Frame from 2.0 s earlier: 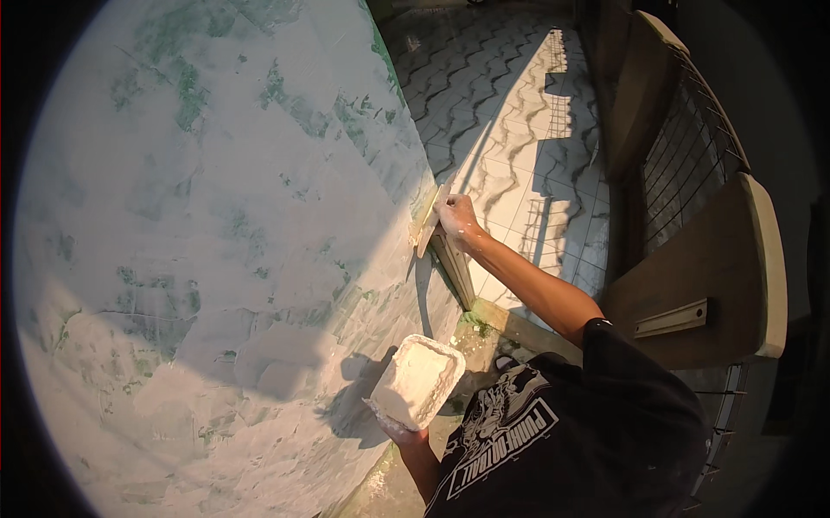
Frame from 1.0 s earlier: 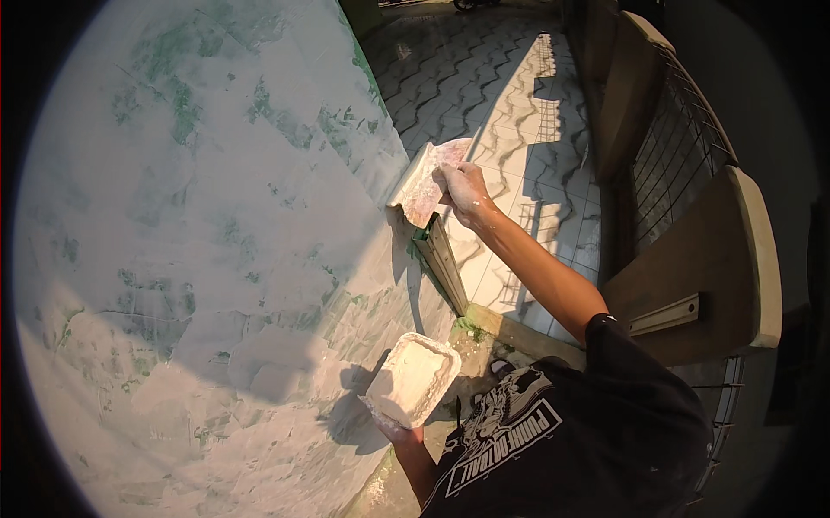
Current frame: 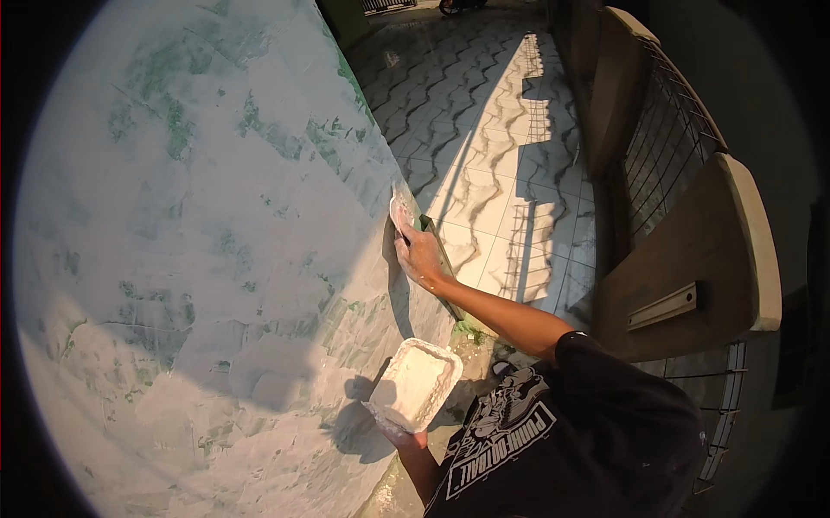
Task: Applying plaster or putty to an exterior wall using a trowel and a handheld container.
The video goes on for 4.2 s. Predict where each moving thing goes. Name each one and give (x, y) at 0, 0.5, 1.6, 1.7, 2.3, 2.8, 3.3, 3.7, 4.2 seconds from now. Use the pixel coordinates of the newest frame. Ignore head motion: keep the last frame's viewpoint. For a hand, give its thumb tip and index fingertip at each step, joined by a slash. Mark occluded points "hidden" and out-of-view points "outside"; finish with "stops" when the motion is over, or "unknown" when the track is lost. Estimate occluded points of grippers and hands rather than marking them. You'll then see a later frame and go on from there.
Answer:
rectangular putty tub: (415, 385) (414, 388) (411, 400) (412, 401) (416, 400) (436, 338) (452, 310) (447, 319) (445, 326)
flat putty scraper: (401, 212) (409, 211) (414, 250) (422, 233) (409, 191) (406, 152) (432, 310) (452, 333) (441, 337)
left hand: (378, 411)/(386, 387) (370, 415)/(387, 391) (371, 420)/(387, 399) (371, 422)/(387, 400) (374, 424)/(388, 400) (385, 366)/(406, 336) (408, 338)/(423, 311) (398, 345)/(418, 315) (390, 349)/(413, 321)
right hand: (402, 244)/(401, 210) (410, 235)/(409, 212) (416, 253)/(416, 251) (418, 235)/(417, 233) (411, 183)/(405, 191) (421, 151)/(413, 157) (470, 288)/(444, 292) (477, 301)/(454, 311) (459, 305)/(442, 311)

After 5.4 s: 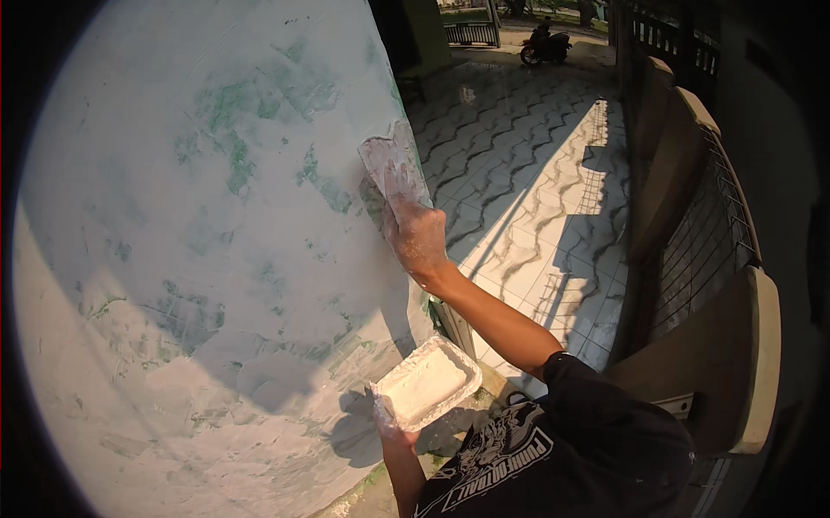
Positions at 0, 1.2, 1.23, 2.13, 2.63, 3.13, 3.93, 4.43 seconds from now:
rectangular putty tub: (427, 383) (405, 409) (407, 408) (398, 426) (413, 418) (414, 419) (411, 415) (411, 412)
flat putty scraper: (393, 168) (428, 203) (427, 201) (437, 240) (396, 73) (367, 100) (395, 179) (445, 136)
left hand: (374, 392)/(401, 375) (356, 418)/(380, 403) (356, 416)/(381, 402) (349, 428)/(376, 415) (365, 416)/(393, 405) (366, 420)/(393, 407) (367, 425)/(387, 408) (368, 421)/(387, 404)
right hand: (393, 212)/(390, 177) (427, 207)/(428, 198) (426, 199)/(425, 191) (436, 236)/(430, 236) (417, 56)/(408, 59) (381, 139)/(372, 113) (412, 215)/(401, 193) (460, 123)/(447, 124)

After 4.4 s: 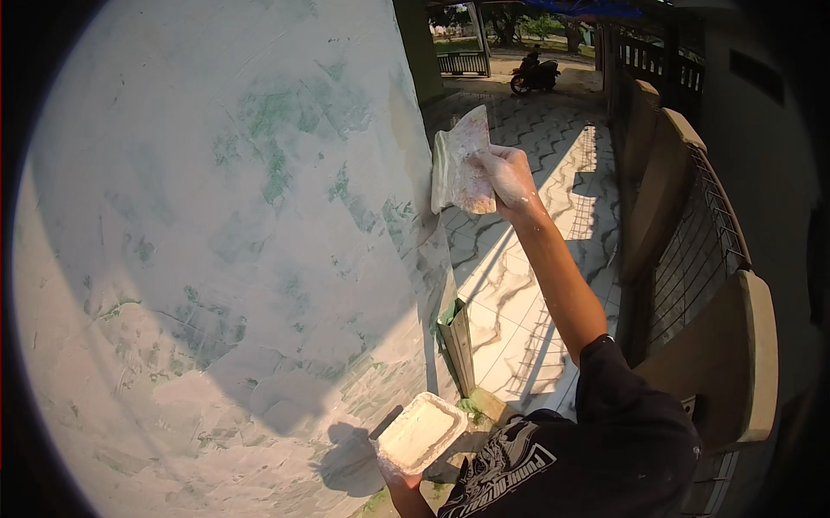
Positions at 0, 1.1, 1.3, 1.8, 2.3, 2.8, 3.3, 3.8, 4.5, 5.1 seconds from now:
rectangular putty tub: (421, 433) (408, 444) (403, 451) (396, 453) (411, 447) (448, 412) (453, 410) (434, 432) (395, 467) (389, 453)
flat putty scraper: (462, 163) (467, 130) (468, 155) (469, 121) (403, 200) (418, 264) (415, 267) (432, 283) (454, 368) (426, 379)
left hand: (379, 443)/(398, 425) (367, 456)/(384, 440) (363, 461)/(378, 445) (351, 462)/(374, 445) (366, 458)/(385, 442) (396, 424)/(419, 407) (407, 426)/(423, 412) (387, 445)/(402, 428) (344, 469)/(365, 454) (341, 447)/(357, 436)
right hand: (476, 152)/(463, 152) (466, 154)/(463, 139) (480, 150)/(476, 146) (487, 114)/(475, 108) (426, 225)/(412, 197) (437, 298)/(434, 285) (433, 301)/(427, 280) (424, 317)/(430, 286) (463, 382)/(461, 365) (436, 396)/(434, 373)

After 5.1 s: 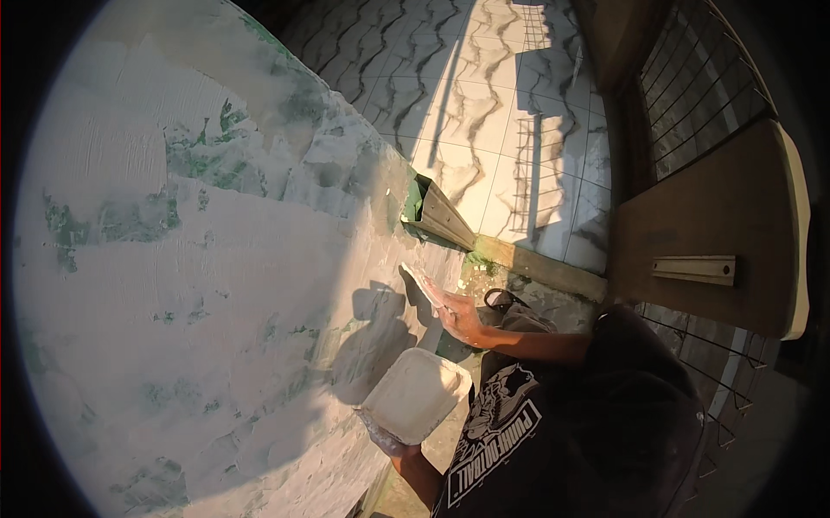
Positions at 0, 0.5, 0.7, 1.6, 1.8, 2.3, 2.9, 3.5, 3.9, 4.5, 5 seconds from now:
rectangular putty tub: (416, 395) (411, 388) (407, 391) (407, 394) (404, 399) (410, 408) (425, 446) (422, 478) (380, 489) (364, 489) (366, 489)
flat putty scraper: (423, 285) (416, 295) (444, 281) (393, 424) (391, 423) (405, 427) (426, 470) (413, 500) (377, 473) (350, 440) (351, 445)
left hand: (364, 415)/(375, 388) (351, 395)/(377, 373) (350, 396)/(376, 378) (364, 397)/(388, 382) (366, 403)/(388, 388) (373, 409)/(393, 395) (389, 445)/(409, 436) (391, 475)/(410, 467) (350, 488)/(364, 481) (337, 494)/(346, 488) (340, 498)/(347, 487)
right hand: (443, 299)/(430, 275) (435, 317)/(424, 296) (448, 305)/(450, 292) (420, 427)/(396, 418) (423, 429)/(395, 418) (429, 432)/(408, 422) (451, 467)/(436, 464) (434, 500)/(424, 496) (387, 480)/(382, 472) (360, 448)/(356, 440) (367, 447)/(355, 443)

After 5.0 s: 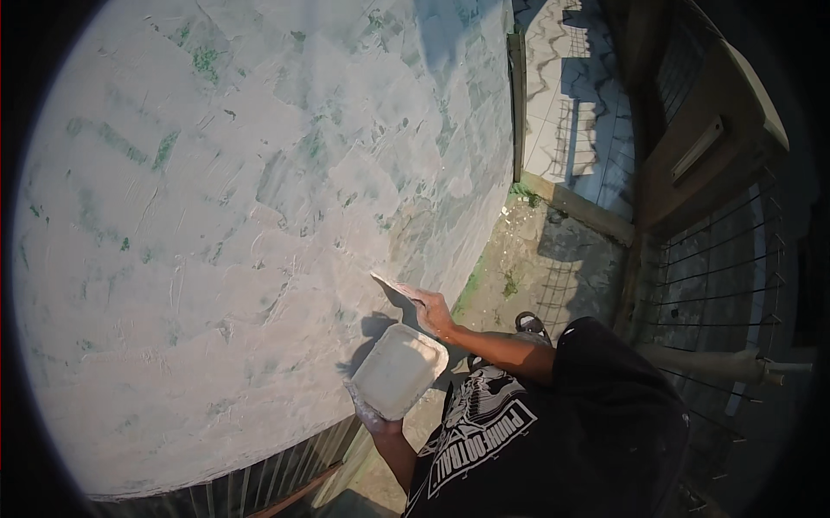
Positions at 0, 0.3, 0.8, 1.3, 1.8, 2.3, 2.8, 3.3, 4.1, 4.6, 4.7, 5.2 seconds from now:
rectangular putty tub: (399, 370) (403, 375) (418, 386) (401, 386) (384, 389) (382, 390) (378, 406) (376, 410) (376, 414) (380, 413) (378, 416) (380, 423)
flat putty scraper: (396, 287) (419, 238) (426, 238) (428, 227) (401, 249) (398, 256) (424, 216) (422, 224) (411, 279) (391, 312) (392, 306) (377, 329)
left hand: (351, 387)/(368, 366) (353, 398)/(372, 374) (366, 407)/(382, 384) (351, 407)/(367, 386) (336, 400)/(357, 382) (333, 399)/(352, 385) (334, 414)/(349, 399) (330, 419)/(352, 401) (336, 426)/(354, 408) (338, 423)/(356, 406) (338, 425)/(355, 409) (341, 434)/(357, 418)
right hand: (416, 297)/(403, 282) (430, 263)/(425, 248) (427, 256)/(427, 247) (422, 246)/(422, 237) (417, 265)/(419, 248) (412, 274)/(409, 255) (431, 244)/(429, 228) (432, 253)/(424, 233) (419, 297)/(413, 284) (405, 332)/(396, 319) (403, 331)/(395, 317) (388, 348)/(384, 336)

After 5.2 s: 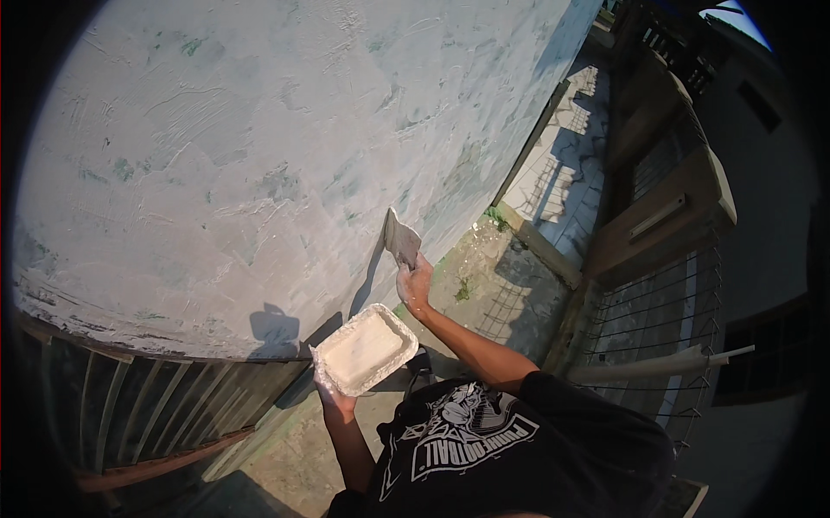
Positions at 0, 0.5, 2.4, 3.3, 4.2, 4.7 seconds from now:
rectangular putty tub: (367, 350) (387, 371) (293, 438) (244, 440) stops
flat putty scraper: (402, 240) (422, 314) (330, 395) (292, 355) (294, 344) (309, 356)
left hand: (313, 356)/(338, 340) (334, 373)/(360, 357) (246, 433)/(271, 422) (203, 431)/(225, 422) (209, 408)/(237, 416) (211, 411)/(237, 419)
right hand: (406, 263)/(405, 249) (432, 330)/(428, 309) (337, 402)/(332, 388) (297, 382)/(294, 358) (292, 373)/(297, 347) (303, 381)/(306, 361)

